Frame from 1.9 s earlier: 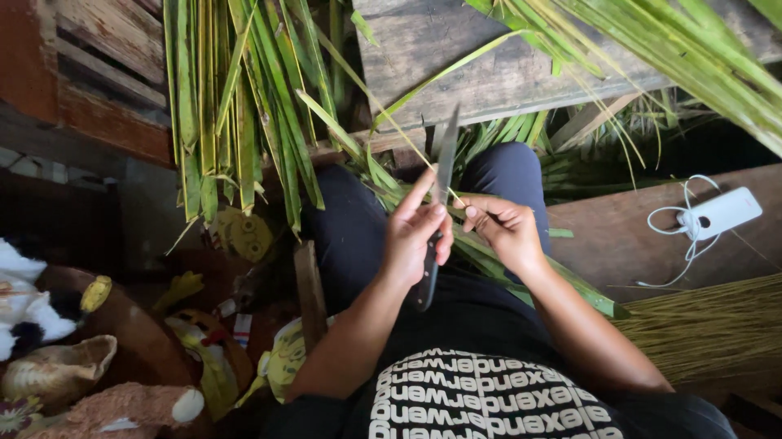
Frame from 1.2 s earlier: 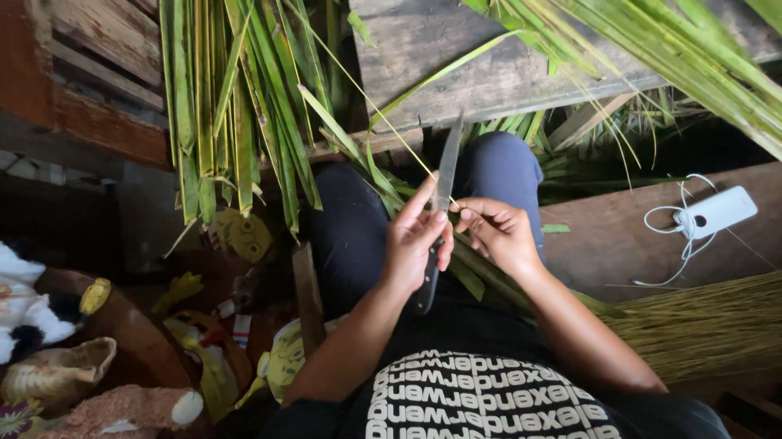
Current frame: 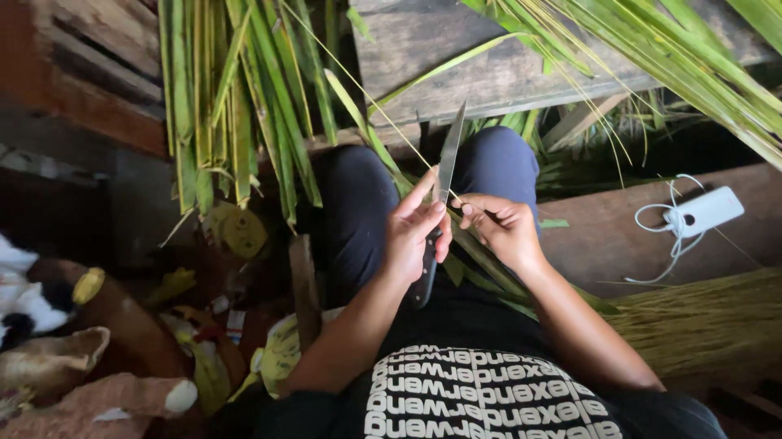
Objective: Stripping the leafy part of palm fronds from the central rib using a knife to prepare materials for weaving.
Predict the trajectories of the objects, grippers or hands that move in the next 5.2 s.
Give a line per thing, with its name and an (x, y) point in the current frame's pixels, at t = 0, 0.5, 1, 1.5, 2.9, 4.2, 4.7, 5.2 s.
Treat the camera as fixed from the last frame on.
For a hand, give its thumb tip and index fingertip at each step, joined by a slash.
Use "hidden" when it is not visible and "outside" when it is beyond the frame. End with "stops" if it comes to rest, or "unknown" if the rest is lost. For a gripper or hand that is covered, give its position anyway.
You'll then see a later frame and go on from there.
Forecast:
black-handled knife: (439, 205) (438, 205) (453, 212) (455, 207) (411, 193) (427, 203) stops
thin palm leaf rib: (381, 113) (376, 111) (387, 99) (399, 112) (400, 164) (423, 171) (439, 182) (446, 186)
left hand: (444, 208)/(433, 168) (442, 208)/(430, 170) (457, 217)/(448, 174) (458, 213)/(449, 174) (415, 196)/(397, 161) (430, 201)/(419, 169) stops

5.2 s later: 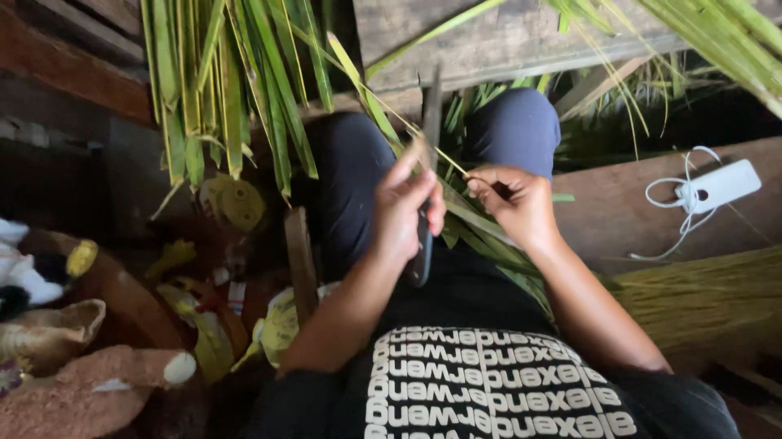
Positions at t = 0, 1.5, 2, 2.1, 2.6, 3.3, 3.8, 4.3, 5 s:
black-handled knife: (426, 177) (418, 158) (411, 155) (413, 154) (402, 150) (383, 144) (442, 172) (394, 149) (431, 173)
thin palm leaf rib: (446, 157) (442, 153) (442, 159) (442, 157) (448, 165) (468, 161) (476, 163) (468, 164) (471, 168)
left hand: (431, 174)/(418, 139) (421, 161)/(406, 127) (413, 159)/(398, 127) (416, 159)/(401, 126) (403, 154)/(385, 121) (384, 148)/(365, 115) (446, 176)/(434, 129) (397, 148)/(379, 111) (435, 168)/(425, 125)
right hand: (474, 187)/(469, 184) (451, 165)/(448, 158) (448, 164)/(445, 161) (448, 164)/(445, 159) (451, 167)/(447, 165) (459, 155)/(457, 152) (455, 148)/(449, 146) (460, 158)/(458, 156) (467, 167)/(465, 162)

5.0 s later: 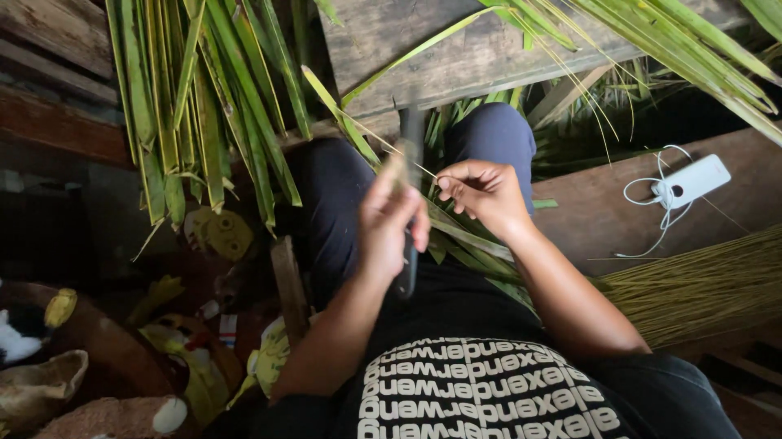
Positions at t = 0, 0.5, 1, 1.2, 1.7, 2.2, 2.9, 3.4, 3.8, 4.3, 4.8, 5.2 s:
black-handled knife: (409, 193) (397, 185) (402, 184) (429, 202) (381, 180) (414, 202) (422, 206) (422, 207) (408, 200) (395, 188) (411, 201) (415, 201)
thin palm leaf rib: (448, 184) (444, 186) (434, 181) (438, 181) (432, 182) (431, 181) (429, 183) (434, 178) (432, 182) (436, 187) (442, 193) (444, 194)
left hand: (413, 187)/(399, 146) (398, 187)/(385, 154) (406, 191)/(393, 151) (432, 203)/(425, 164) (383, 181)/(367, 151) (418, 201)/(403, 163) (426, 207)/(410, 168) (427, 206)/(412, 166) (411, 198)/(395, 159) (397, 190)/(379, 154) (414, 200)/(398, 163) (420, 204)/(405, 166)
right hand: (445, 184)/(442, 179) (443, 187)/(439, 185) (439, 185)/(437, 179) (437, 184)/(435, 177) (438, 187)/(435, 184) stops

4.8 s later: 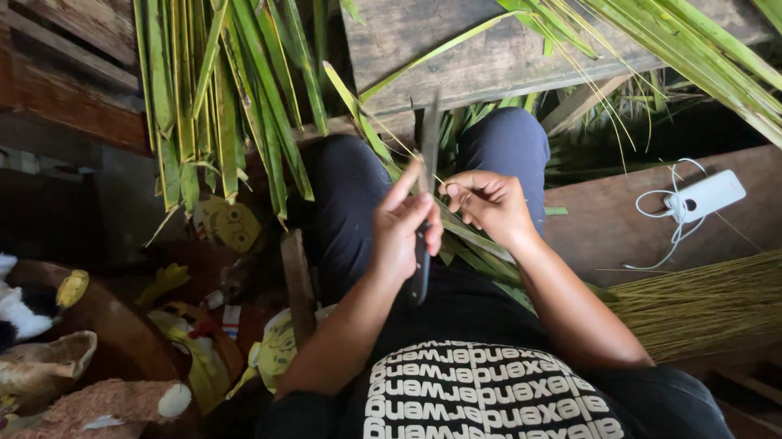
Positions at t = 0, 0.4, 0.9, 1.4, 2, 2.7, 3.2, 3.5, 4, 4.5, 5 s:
black-handled knife: (425, 199) (430, 198) (389, 173) (416, 185) (418, 189) (413, 161) (416, 145) (444, 173) (443, 199) (395, 176) (419, 193)
thin palm leaf rib: (457, 193) (459, 194) (474, 205) (474, 206) (472, 204) (468, 197) (488, 190) (486, 197) (471, 197) (456, 191) (457, 184)
left hand: (429, 197)/(415, 160) (435, 202)/(422, 163) (393, 176)/(374, 142) (420, 191)/(403, 152) (420, 194)/(396, 151) (418, 164)/(404, 127) (420, 157)/(389, 117) (445, 185)/(439, 150) (445, 203)/(441, 167) (399, 184)/(377, 146) (421, 196)/(407, 154)
right hand: (453, 191)/(448, 188) (453, 188)/(447, 183) (468, 201)/(462, 197) (460, 196)/(454, 190) (452, 190)/(446, 185) (441, 171)/(435, 169) (471, 169)/(465, 165) (463, 181)/(459, 179) (458, 193)/(454, 188) (470, 201)/(462, 196) (471, 194)/(462, 192)

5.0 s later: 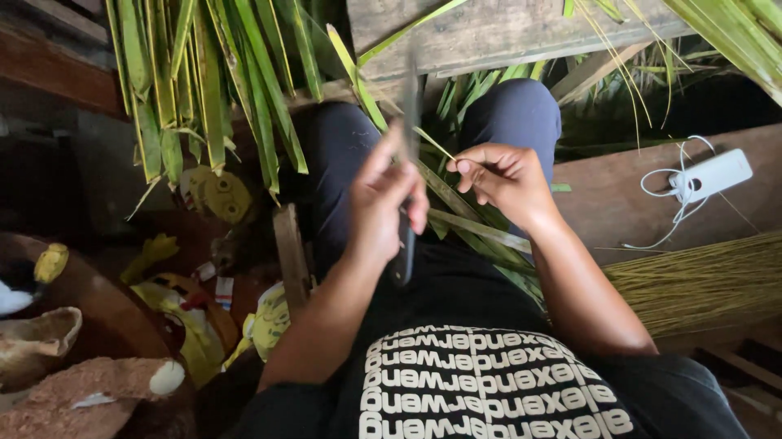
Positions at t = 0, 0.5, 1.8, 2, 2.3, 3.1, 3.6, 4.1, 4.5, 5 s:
black-handled knife: (408, 165) (437, 184) (407, 162) (440, 185) (434, 183) (418, 174) (389, 159) (374, 130) (507, 203) (550, 207)
thin palm leaf rib: (450, 156) (432, 150) (426, 146) (428, 145) (424, 145) (408, 135) (405, 136) (418, 137) (484, 120) (520, 114)
left hand: (411, 168)/(396, 122) (439, 190)/(429, 145) (414, 167)/(397, 123) (448, 191)/(437, 145) (439, 185)/(429, 142) (421, 172)/(411, 137) (390, 155)/(376, 120) (376, 132)/(364, 103) (510, 210)/(508, 157) (551, 215)/(557, 172)
right hand: (464, 167)/(455, 164) (455, 168)/(447, 166) (460, 172)/(451, 165) (458, 169)/(450, 162) (456, 170)/(447, 161) (457, 172)/(450, 165) (464, 176)/(456, 170) (484, 182)/(477, 175) (528, 193)/(523, 182) (555, 208)/(553, 199)

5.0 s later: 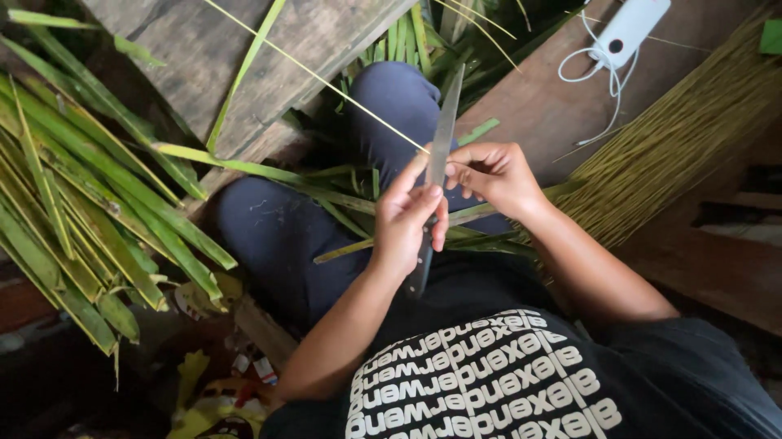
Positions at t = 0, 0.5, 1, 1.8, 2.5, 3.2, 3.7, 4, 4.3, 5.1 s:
black-handled knife: (435, 180) (440, 158) (555, 173) (601, 211) (606, 199) (341, 198) (207, 227) (212, 237) (220, 237) (221, 214)
thin palm leaf rib: (367, 111) (459, 70) (659, 103) (734, 152) hidden hidden hidden hidden hidden hidden
green palm leaflet: (128, 122) (128, 122) (128, 122) (128, 122) (128, 122) (128, 122) (128, 122) (128, 122) (98, 139) (82, 104)
left hand: (438, 189)/(425, 145) (448, 168)/(433, 135) (570, 184)/(562, 165) (617, 222)/(605, 199) (626, 213)/(610, 187) (358, 212)/(342, 174) (217, 226)/(194, 207) (219, 233)/(188, 217) (225, 232)/(196, 224) (231, 219)/(209, 205)
right hand: (451, 172)/(444, 166) (494, 155)/(493, 146) (612, 146)/(615, 140) (681, 175)/(686, 175) (630, 180)/(679, 171) (382, 196)/(375, 176) (220, 226)/(198, 213) (210, 215)/(185, 196) (201, 197)/(168, 170) (197, 168)/(189, 125)

